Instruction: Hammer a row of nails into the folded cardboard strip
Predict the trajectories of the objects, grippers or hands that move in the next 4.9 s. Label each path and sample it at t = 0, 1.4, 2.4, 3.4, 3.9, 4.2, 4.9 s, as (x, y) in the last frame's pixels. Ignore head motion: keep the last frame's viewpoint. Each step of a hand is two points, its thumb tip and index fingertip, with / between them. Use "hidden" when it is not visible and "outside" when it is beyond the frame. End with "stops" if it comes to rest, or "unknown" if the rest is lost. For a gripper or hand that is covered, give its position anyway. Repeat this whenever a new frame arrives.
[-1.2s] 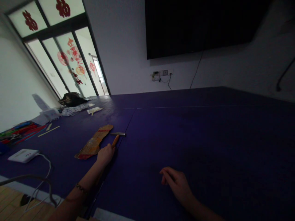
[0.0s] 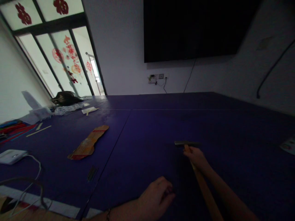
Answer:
wooden-handled hammer: (197, 171) (207, 170) (207, 172) (208, 178) (207, 175) (204, 170) (204, 170)
folded cardboard strip with red stripes: (89, 142) (91, 141) (92, 136) (161, 161) stops
left hand: (172, 197)/(175, 193) (87, 145)/(79, 150) (91, 139)/(88, 140) (147, 158)/(147, 151) (145, 156)/(146, 152) (146, 156)/(146, 151) (149, 150)/(152, 151)
right hand: (184, 151)/(184, 152) (194, 155)/(197, 157) (194, 154)/(198, 158) (193, 153)/(199, 160) (190, 146)/(194, 152) (155, 165)/(151, 159) (153, 168)/(150, 160)

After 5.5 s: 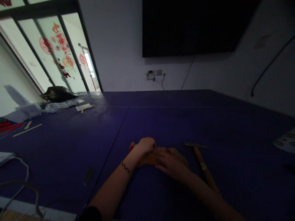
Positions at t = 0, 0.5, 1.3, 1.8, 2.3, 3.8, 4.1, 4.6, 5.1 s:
left hand: (153, 151)/(155, 148) (157, 149)/(158, 151) (90, 185)/(93, 187) (90, 183)/(92, 185) (92, 184)/(93, 187) (170, 158)/(172, 159) stops
right hand: (157, 164)/(154, 160) (210, 145)/(208, 150) (204, 145)/(204, 152) (205, 143)/(204, 150) (205, 144)/(203, 151) (179, 171)/(172, 163) (179, 170)/(172, 162) (179, 170)/(172, 162) (191, 161)/(193, 162)

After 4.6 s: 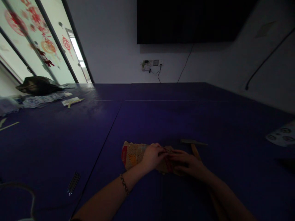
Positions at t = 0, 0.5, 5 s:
wooden-handled hammer: (203, 169) (205, 172) (181, 176)
right hand: (175, 168)/(167, 160) (188, 159)/(189, 159) (179, 197)/(177, 184)

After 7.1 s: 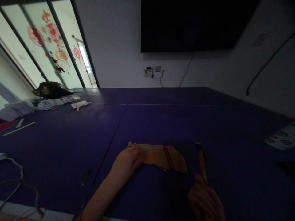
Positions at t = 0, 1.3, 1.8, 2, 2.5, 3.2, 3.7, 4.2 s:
wooden-handled hammer: (203, 169) (201, 170) (201, 170) (200, 169) (200, 171) (185, 173) stops
small metal nail: hidden hidden hidden hidden (117, 167) (164, 152) stops
left hand: (139, 160)/(140, 157) (82, 186)/(88, 184) (84, 182)/(89, 182) unknown
right hand: (203, 186)/(204, 181) (200, 186)/(200, 180) (200, 186)/(200, 180) (200, 186)/(199, 180) (197, 186)/(197, 180) (178, 182)/(179, 185) stops

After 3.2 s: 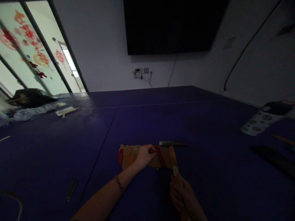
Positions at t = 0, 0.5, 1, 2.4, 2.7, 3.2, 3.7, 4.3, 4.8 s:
wooden-handled hammer: (176, 169) (175, 171) (175, 171) (176, 171) (176, 171) (176, 171) (177, 171) (172, 167) (169, 169)
right hand: (170, 180)/(172, 182) (169, 180)/(172, 182) (169, 180)/(172, 183) (171, 180)/(173, 183) (171, 181)/(173, 184) (171, 180)/(173, 183) (171, 181)/(173, 184) (169, 183)/(173, 193) (166, 187)/(167, 192)

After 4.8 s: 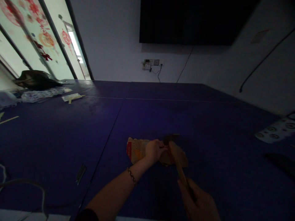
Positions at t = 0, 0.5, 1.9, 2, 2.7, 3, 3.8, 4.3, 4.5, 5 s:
wooden-handled hammer: (179, 166) (177, 168) (187, 167) (183, 167) (184, 167) (187, 169) (199, 169) (186, 170) (186, 170) (190, 172)
right hand: (175, 183)/(174, 187) (175, 185)/(174, 189) (184, 182)/(183, 187) (182, 182)/(182, 189) (183, 186)/(183, 194) (184, 186)/(187, 197) (192, 175)/(193, 186) (179, 176)/(180, 185) (179, 176)/(181, 185) (188, 187)/(187, 198)

